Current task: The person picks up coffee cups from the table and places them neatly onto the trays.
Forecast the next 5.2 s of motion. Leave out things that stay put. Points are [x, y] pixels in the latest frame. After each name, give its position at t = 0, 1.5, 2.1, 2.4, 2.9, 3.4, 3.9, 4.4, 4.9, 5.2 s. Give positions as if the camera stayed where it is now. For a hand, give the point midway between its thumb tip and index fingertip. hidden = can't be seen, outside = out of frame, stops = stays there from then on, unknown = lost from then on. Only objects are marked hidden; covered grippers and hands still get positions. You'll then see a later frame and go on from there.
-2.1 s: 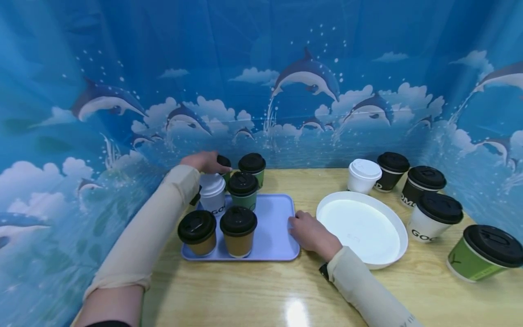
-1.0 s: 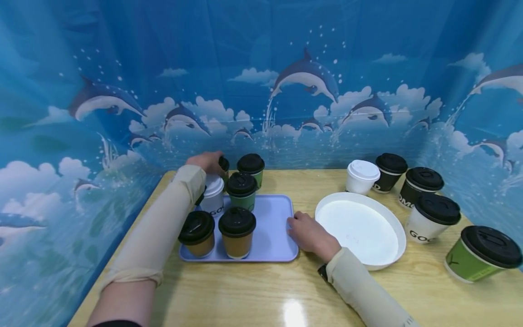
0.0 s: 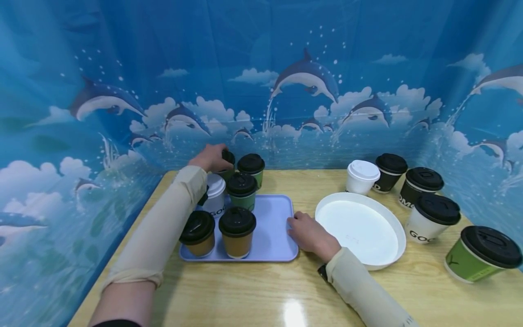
dark green coffee cup with black lid: [225, 164] [219, 143] [233, 140] [243, 142] [255, 151] [267, 162] [274, 169] [276, 175] [275, 179] [273, 183]
left hand: [229, 158] [223, 127] [238, 122] [248, 124] [263, 133] [278, 145] [285, 154] [288, 160] [287, 164] [284, 169]

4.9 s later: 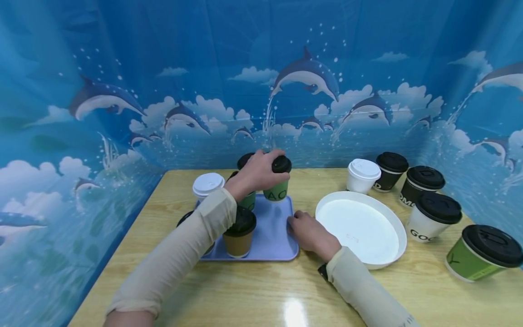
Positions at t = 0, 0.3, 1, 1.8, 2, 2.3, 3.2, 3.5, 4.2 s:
dark green coffee cup with black lid: [275, 178] [273, 182] [273, 187] [272, 194] stops
left hand: [287, 163] [284, 168] [283, 177] [282, 185] [282, 186] [282, 187] [275, 179] [266, 161] [277, 187]

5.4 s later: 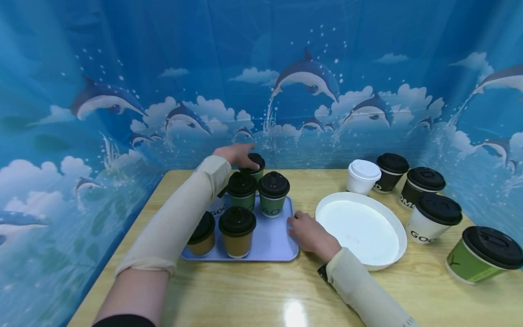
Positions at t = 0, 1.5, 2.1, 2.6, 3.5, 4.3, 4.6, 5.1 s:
light green coffee cup with black lid: [255, 168] [256, 167] [258, 158] [258, 139] [274, 156] [277, 202] [279, 211] [278, 218]
left hand: [256, 156] [255, 165] [259, 147] [256, 125] [267, 141] [276, 192] [279, 201] [280, 207]

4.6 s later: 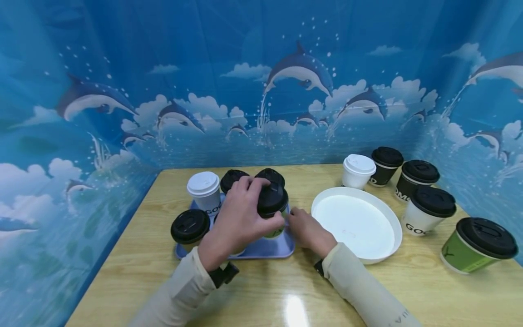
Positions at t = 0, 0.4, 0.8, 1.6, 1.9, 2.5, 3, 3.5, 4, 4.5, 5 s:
light green coffee cup with black lid: [272, 209] [272, 216] [272, 217] [270, 220] [270, 221] [269, 222] [267, 222] stops
left hand: [273, 199] [274, 205] [275, 208] [273, 211] [273, 212] [274, 212] [300, 211] [322, 216] [317, 222] stops
right hand: [287, 224] [288, 226] [289, 226] [287, 224] [286, 224] [287, 223] [318, 212] [383, 223] [466, 219] [474, 235] [477, 235]

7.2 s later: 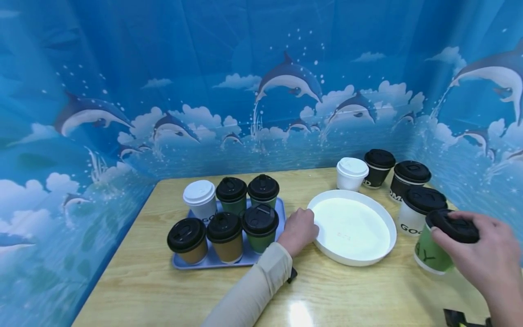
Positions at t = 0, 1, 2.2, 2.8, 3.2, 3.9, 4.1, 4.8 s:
light green coffee cup with black lid: [443, 242] [423, 231] [399, 222] [392, 219] [387, 217] [376, 214] [374, 212] [362, 204]
right hand: [451, 223] [428, 214] [399, 206] [391, 204] [386, 202] [376, 201] [373, 199] [361, 192]

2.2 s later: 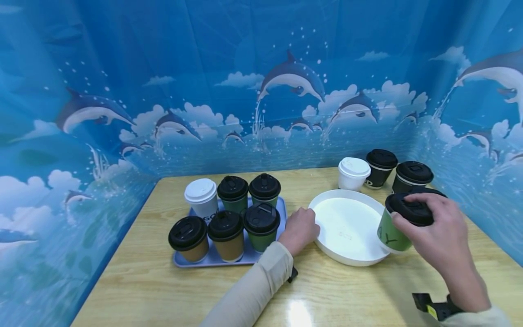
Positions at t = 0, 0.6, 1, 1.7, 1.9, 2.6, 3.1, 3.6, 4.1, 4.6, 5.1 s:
light green coffee cup with black lid: [402, 223] [394, 220] [390, 217] [379, 214] [376, 213] [364, 204] [354, 199] [349, 194] [346, 191] stops
right hand: [401, 207] [393, 204] [389, 202] [378, 201] [375, 199] [363, 192] [353, 185] [347, 180] [345, 178] [341, 178] [339, 180]

